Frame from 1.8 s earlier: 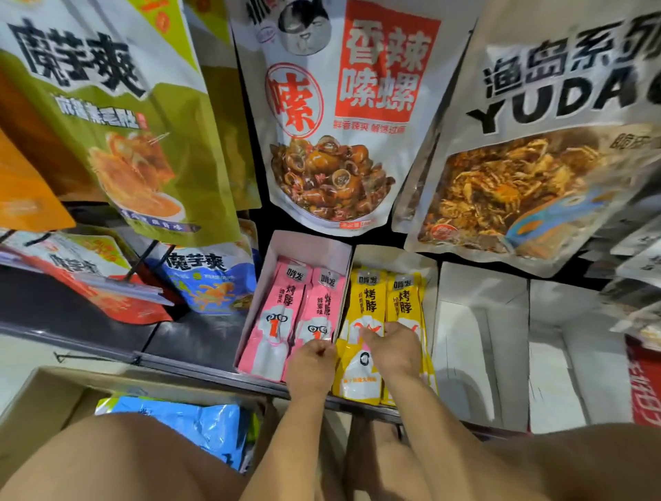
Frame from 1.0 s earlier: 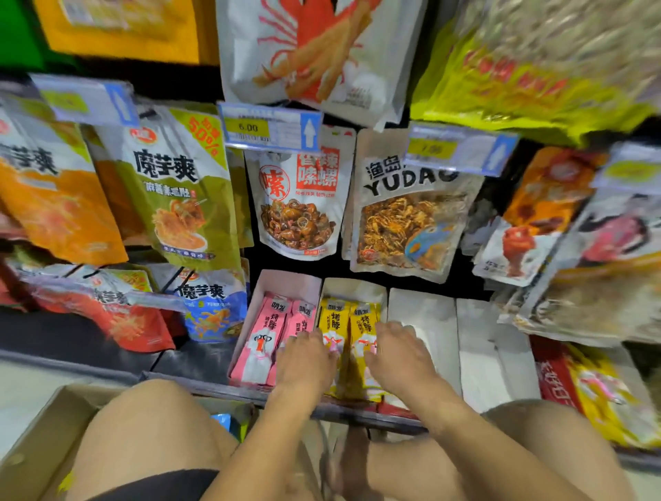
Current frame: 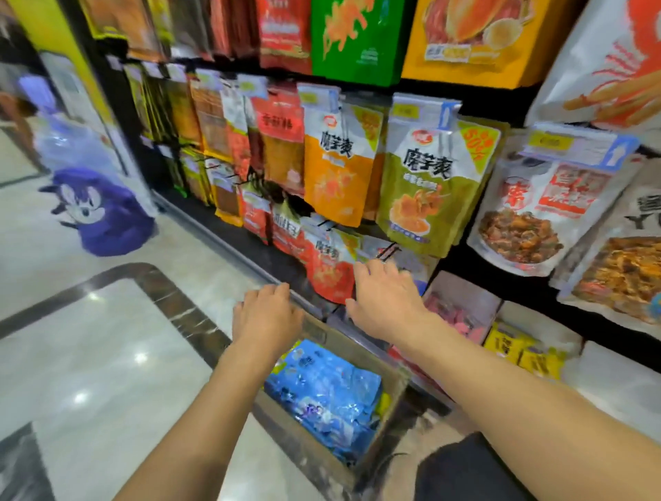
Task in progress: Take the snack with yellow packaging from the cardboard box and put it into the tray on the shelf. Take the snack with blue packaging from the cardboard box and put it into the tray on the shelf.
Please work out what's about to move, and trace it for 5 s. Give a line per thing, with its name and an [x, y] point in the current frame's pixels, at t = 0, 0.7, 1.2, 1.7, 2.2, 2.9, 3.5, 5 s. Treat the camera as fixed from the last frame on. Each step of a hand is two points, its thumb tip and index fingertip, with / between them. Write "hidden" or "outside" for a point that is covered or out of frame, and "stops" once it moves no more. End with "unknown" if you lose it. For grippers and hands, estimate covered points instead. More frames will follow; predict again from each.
blue snack packet: hidden hidden [291, 391] [295, 392] [305, 391] [302, 353] [315, 295] outside
blue snack packet: hidden [321, 373] [321, 373] [321, 373] [327, 375] [334, 314] [407, 274] outside
left hand: [300, 307]/[287, 293] [311, 385]/[288, 376] [318, 396]/[288, 375] [310, 395]/[279, 380] [315, 399]/[295, 391] [296, 339]/[298, 338] [306, 275]/[318, 290] [642, 426]/[634, 417]
right hand: [348, 297]/[361, 270] [332, 364]/[334, 343] [334, 388]/[341, 362] [332, 395]/[343, 362] [342, 384]/[349, 373] [334, 328]/[339, 313] [376, 286]/[412, 267] outside

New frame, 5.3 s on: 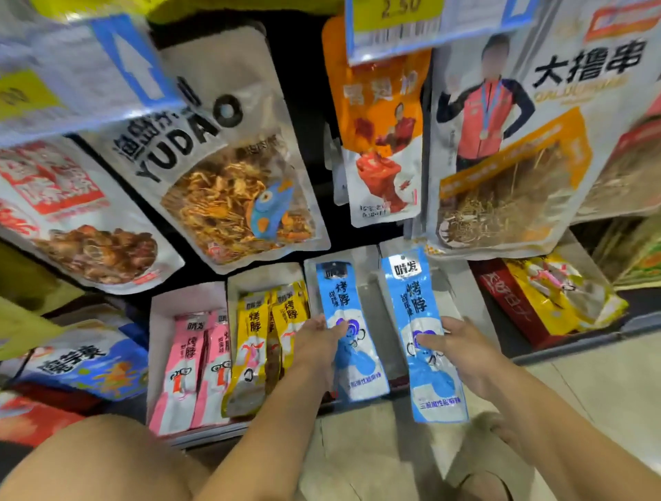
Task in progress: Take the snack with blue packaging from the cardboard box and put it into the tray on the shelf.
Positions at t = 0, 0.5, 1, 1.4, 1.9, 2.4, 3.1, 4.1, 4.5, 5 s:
blue snack packet: [348, 331] [378, 320] [377, 320] [367, 305] [367, 305] [367, 305] [367, 305] hidden hidden hidden
blue snack packet: [421, 339] [427, 331] [420, 328] [385, 325] [346, 322] [339, 336] [327, 347] hidden hidden hidden
left hand: [348, 327]/[341, 323] [370, 323]/[363, 316] [374, 336]/[357, 327] [326, 315]/[314, 302] [316, 328]/[309, 313] [316, 328]/[308, 311] [294, 343]/[270, 314] outside outside outside
right hand: [415, 339]/[414, 329] [420, 327]/[419, 320] [414, 325]/[412, 318] [379, 323]/[378, 317] [340, 323]/[346, 322] [343, 337]/[351, 326] [335, 343]/[348, 305] outside outside outside

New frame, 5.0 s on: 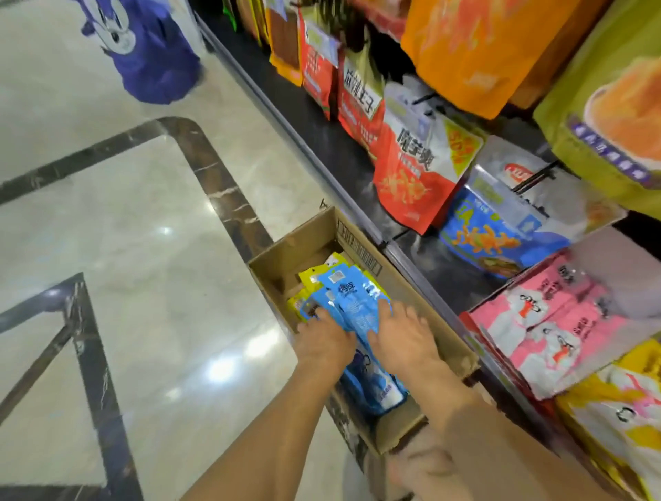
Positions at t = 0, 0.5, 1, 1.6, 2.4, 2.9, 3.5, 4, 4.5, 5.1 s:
blue snack packet: hidden [333, 328] [333, 324] [338, 334] [324, 295] [406, 313] hidden outside outside outside
blue snack packet: [359, 310] [359, 310] [359, 310] [372, 315] [440, 262] outside hidden outside outside outside
left hand: [351, 328]/[315, 306] [355, 320]/[325, 300] [343, 330]/[319, 305] [333, 321]/[325, 282] [324, 278]/[331, 263] [540, 271]/[432, 212] unknown
right hand: [370, 325]/[382, 294] [361, 338]/[378, 308] [364, 350]/[377, 317] [379, 348]/[384, 308] [451, 309]/[429, 292] unknown

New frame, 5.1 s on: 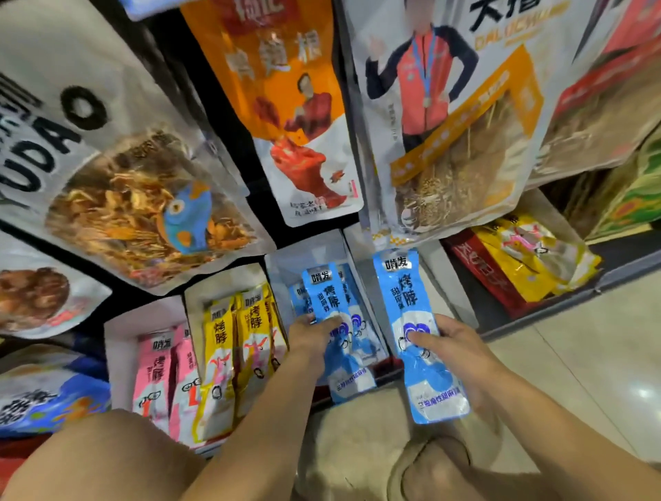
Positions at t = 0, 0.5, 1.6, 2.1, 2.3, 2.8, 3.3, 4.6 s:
blue snack packet: [338, 333] [350, 321] [356, 307] [356, 307] [356, 307] [356, 307] [356, 307] hidden
blue snack packet: [417, 336] [422, 330] [324, 318] [319, 328] [319, 329] [322, 328] [322, 328] hidden
left hand: [343, 318]/[323, 318] [355, 306]/[339, 310] [282, 327]/[279, 310] [283, 329]/[275, 311] [285, 332]/[281, 313] [262, 351]/[244, 324] outside outside
right hand: [409, 336]/[406, 328] [414, 324]/[412, 317] [308, 324]/[312, 319] [306, 334]/[318, 327] [302, 337]/[323, 319] [314, 336]/[324, 298] [94, 448]/[104, 359] outside

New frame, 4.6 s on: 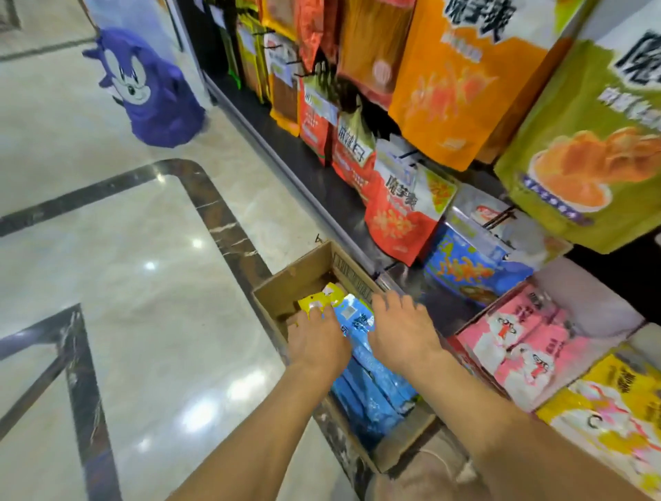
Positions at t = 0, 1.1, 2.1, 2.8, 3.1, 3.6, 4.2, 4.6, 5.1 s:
blue snack packet: hidden [341, 361] [344, 355] [493, 362] outside outside outside outside outside
blue snack packet: [367, 346] [367, 346] [401, 313] outside outside outside outside outside outside
left hand: [346, 333]/[327, 310] [345, 349]/[322, 342] [320, 294]/[315, 302] [559, 298]/[584, 275] outside outside outside outside outside
right hand: [371, 330]/[378, 300] [367, 358]/[375, 340] [393, 308]/[390, 307] outside outside outside outside outside outside

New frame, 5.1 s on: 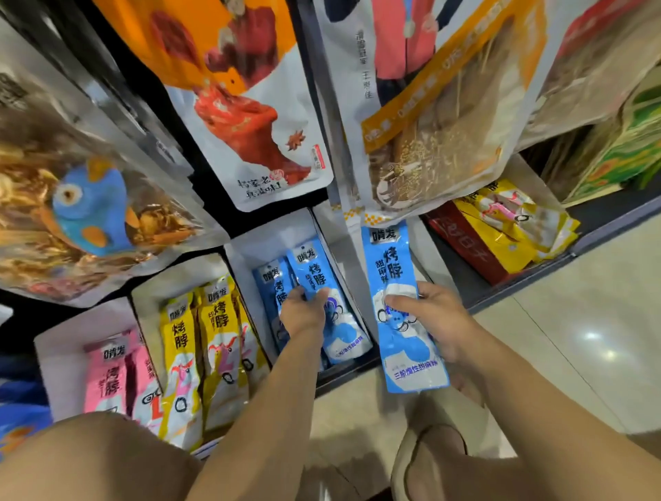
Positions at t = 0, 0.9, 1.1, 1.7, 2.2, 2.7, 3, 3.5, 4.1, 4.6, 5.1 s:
blue snack packet: [326, 300] [324, 286] [323, 283] [323, 283] [323, 283] [323, 283] hidden hidden hidden hidden hidden
blue snack packet: [401, 307] [312, 305] [302, 308] [291, 323] [294, 321] [294, 321] hidden hidden hidden hidden hidden
left hand: [325, 284]/[309, 290] [251, 322]/[246, 305] [251, 321]/[248, 302] [255, 325]/[253, 308] [240, 373]/[217, 338] outside unknown
right hand: [386, 300]/[386, 294] [296, 313]/[299, 304] [287, 317]/[296, 310] [289, 328]/[296, 303] [291, 366]/[302, 327] outside/[4, 437] unknown

